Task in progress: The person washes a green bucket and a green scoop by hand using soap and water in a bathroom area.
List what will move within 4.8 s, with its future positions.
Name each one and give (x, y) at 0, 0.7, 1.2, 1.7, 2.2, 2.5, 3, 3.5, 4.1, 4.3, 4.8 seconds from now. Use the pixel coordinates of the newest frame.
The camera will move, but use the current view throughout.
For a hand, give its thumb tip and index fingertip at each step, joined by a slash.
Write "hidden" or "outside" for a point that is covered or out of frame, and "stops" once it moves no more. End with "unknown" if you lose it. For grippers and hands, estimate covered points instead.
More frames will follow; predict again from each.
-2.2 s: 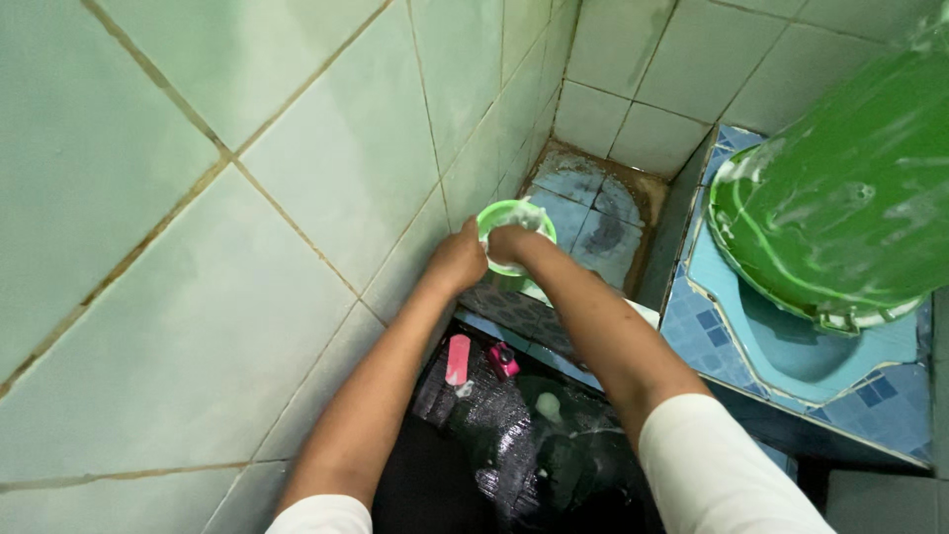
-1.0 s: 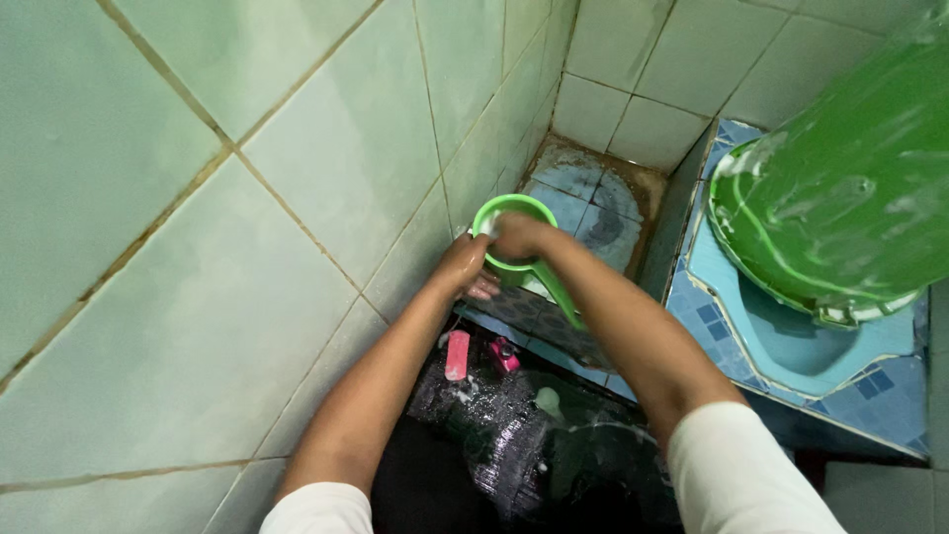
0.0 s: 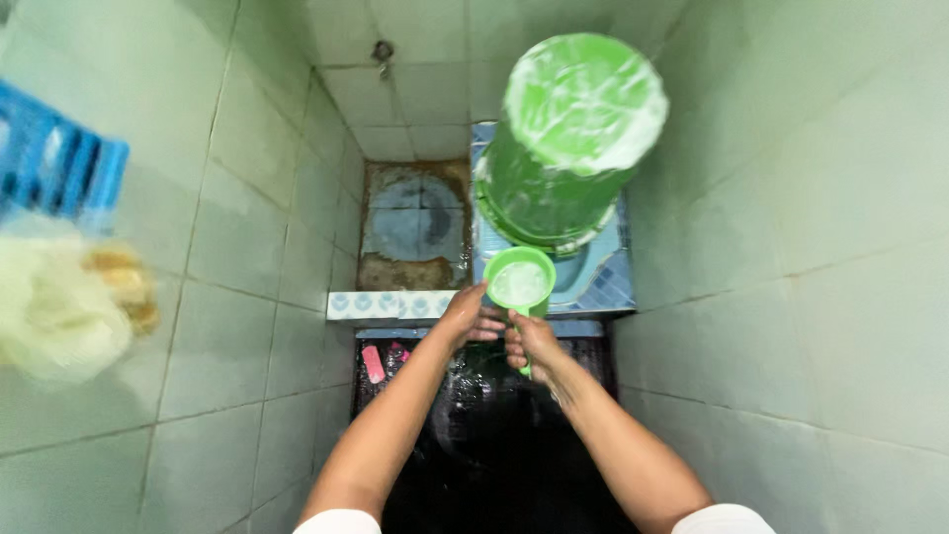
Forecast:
green plastic water scoop: (520, 282) (665, 314) (677, 225) (685, 167) (717, 88) (628, 63) (541, 34) (446, 76) (426, 119) (423, 107) (421, 111)
metal tap handle: (383, 55) (383, 55) (383, 55) (383, 55) (383, 55) (383, 55) (383, 55) (383, 55) (404, 67) stops
left hand: (485, 281)/(491, 289) (572, 270)/(565, 285) (544, 244)/(545, 257) (505, 230)/(515, 208) (481, 166)/(487, 153) (432, 85)/(428, 80) (418, 7)/(422, 17) (399, 57)/(397, 65) (401, 72)/(400, 69) (398, 89)/(400, 89) (408, 73)/(404, 93)
right hand: (508, 309)/(510, 321) (636, 330)/(638, 330) (619, 249)/(617, 248) (606, 213)/(634, 213) (645, 151)/(673, 162) (600, 118)/(602, 139) (557, 67)/(548, 105) (451, 95)/(453, 113) (430, 134)/(441, 148) (426, 120)/(431, 135) (425, 120)/(435, 143)

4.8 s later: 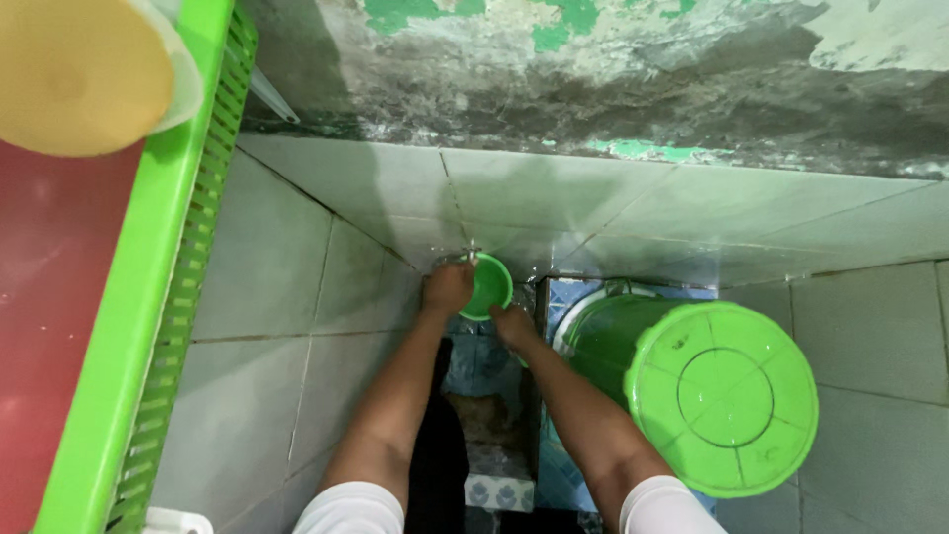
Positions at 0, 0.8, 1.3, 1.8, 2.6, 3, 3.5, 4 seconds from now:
green plastic water scoop: (485, 288) (490, 297) (494, 296) (488, 295) (485, 292) (480, 291) (548, 356) (710, 348)
left hand: (474, 267)/(467, 280) (466, 258)/(472, 272) (460, 259)/(479, 271) (479, 276)/(471, 254) (472, 273)/(471, 260) (467, 272)/(467, 268) (514, 326)/(508, 325) (673, 381)/(653, 308)
right hand: (491, 305)/(500, 323) (498, 313)/(511, 328) (501, 313)/(509, 329) (493, 310)/(504, 327) (494, 314)/(500, 322) (492, 310)/(500, 321) (559, 383)/(565, 402) (756, 401)/(721, 403)

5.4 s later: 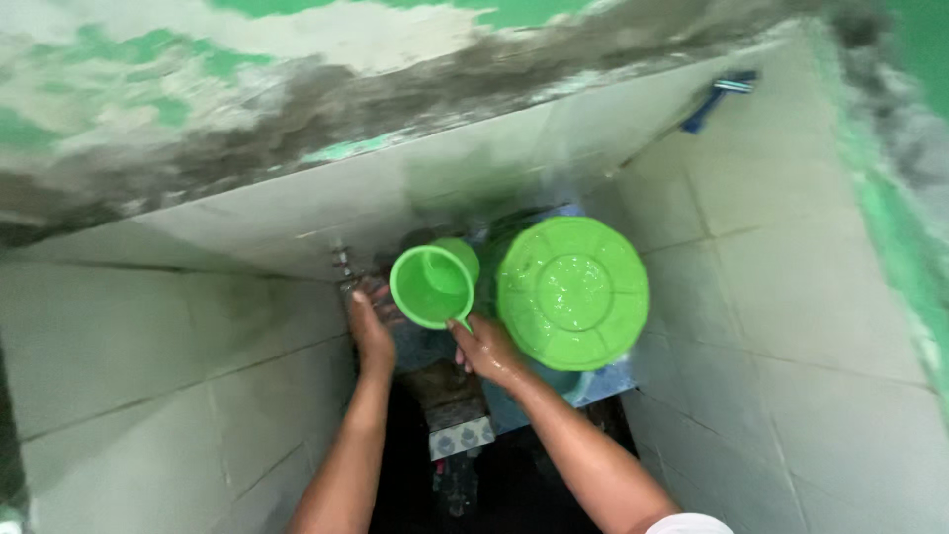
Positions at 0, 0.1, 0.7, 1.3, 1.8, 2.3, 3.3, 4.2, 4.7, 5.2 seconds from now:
green plastic water scoop: (436, 283) (413, 303) (381, 284) (367, 297) (385, 297) (372, 291) (371, 283) (369, 284) (370, 284) (370, 294)
left hand: (367, 293)/(377, 280) (335, 300)/(335, 296) (340, 272)/(334, 264) (348, 266)/(343, 278) (348, 268)/(340, 278) (342, 270)/(339, 271) (345, 278)/(348, 281) (346, 279)/(344, 278) (343, 276)/(342, 275) (359, 294)/(351, 284)
right hand: (454, 324)/(456, 336) (430, 341)/(432, 339) (404, 319)/(406, 307) (400, 323)/(397, 313) (416, 305)/(418, 299) (381, 314)/(388, 328) (383, 308)/(393, 315) (378, 308)/(399, 318) (382, 309)/(398, 320) (388, 328)/(394, 329)

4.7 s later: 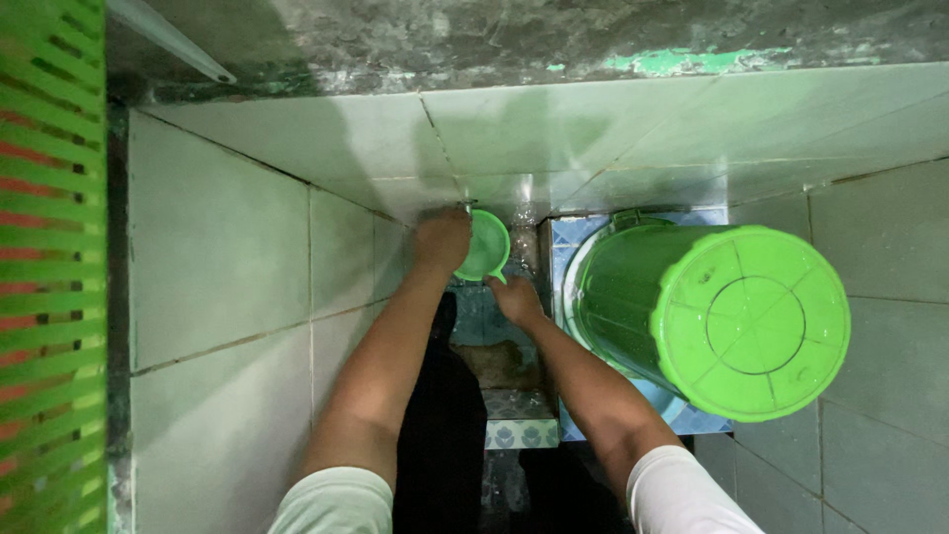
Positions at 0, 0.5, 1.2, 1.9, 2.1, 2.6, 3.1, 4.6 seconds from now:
green plastic water scoop: (480, 246) (485, 259) (544, 337) (654, 454) (664, 443) (807, 516) (849, 525) (511, 253)
left hand: (462, 232)/(459, 229) (473, 256)/(463, 242) (518, 280)/(523, 300) (603, 349)/(594, 360) (603, 365)/(605, 359) (711, 420)/(711, 417) (750, 416)/(740, 420) (469, 232)/(453, 218)
right hand: (488, 278)/(499, 294) (500, 304)/(502, 305) (564, 366)/(564, 399) (674, 471)/(679, 502) (680, 470)/(683, 498) outside/(772, 531) outside (513, 273)/(516, 295)

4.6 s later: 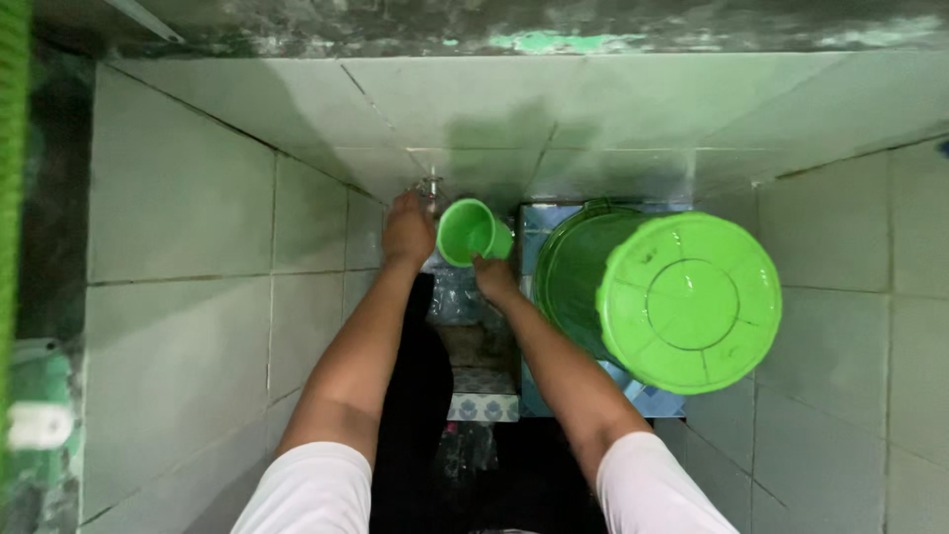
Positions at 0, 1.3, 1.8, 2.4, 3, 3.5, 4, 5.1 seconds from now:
green plastic water scoop: (473, 233) (451, 216) (453, 216) (451, 214) (453, 214) (452, 218) (451, 217) (461, 248)
left hand: (427, 208)/(414, 195) (435, 193)/(429, 194) (428, 196)/(427, 199) (430, 197)/(428, 200) (430, 198)/(429, 203) (431, 197)/(430, 206) (430, 200)/(429, 208) (419, 205)/(413, 206)
right hand: (473, 251)/(477, 273) (459, 237)/(463, 268) (455, 246)/(459, 274) (450, 240)/(462, 274) (456, 244)/(459, 263) (458, 248)/(463, 271) (454, 246)/(464, 267) (475, 275)/(483, 299)

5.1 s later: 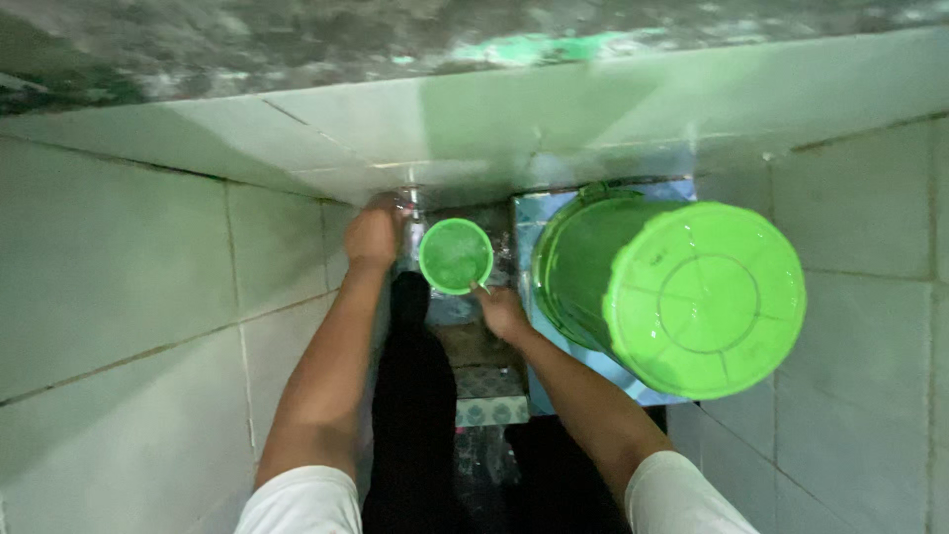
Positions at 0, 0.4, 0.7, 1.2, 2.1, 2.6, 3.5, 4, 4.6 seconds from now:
green plastic water scoop: (455, 257) (530, 307) (764, 292) (883, 420) (815, 369) (880, 246) (768, 328) (776, 305) (704, 235)
left hand: (405, 216)/(398, 217) (463, 250)/(483, 263) (641, 185)/(663, 195) (768, 284)/(776, 292) (776, 390)/(775, 361) (798, 308)/(801, 216) (729, 260)/(741, 270) (553, 257)/(554, 267) (543, 278)/(541, 272)
right hand: (473, 286)/(483, 309) (545, 362)/(549, 367) (728, 368)/(722, 360) (846, 476)/(824, 478) (811, 452)/(766, 456) (793, 263)/(776, 258) (766, 417)/(787, 407) (756, 383)/(774, 372) (703, 300)/(712, 286)

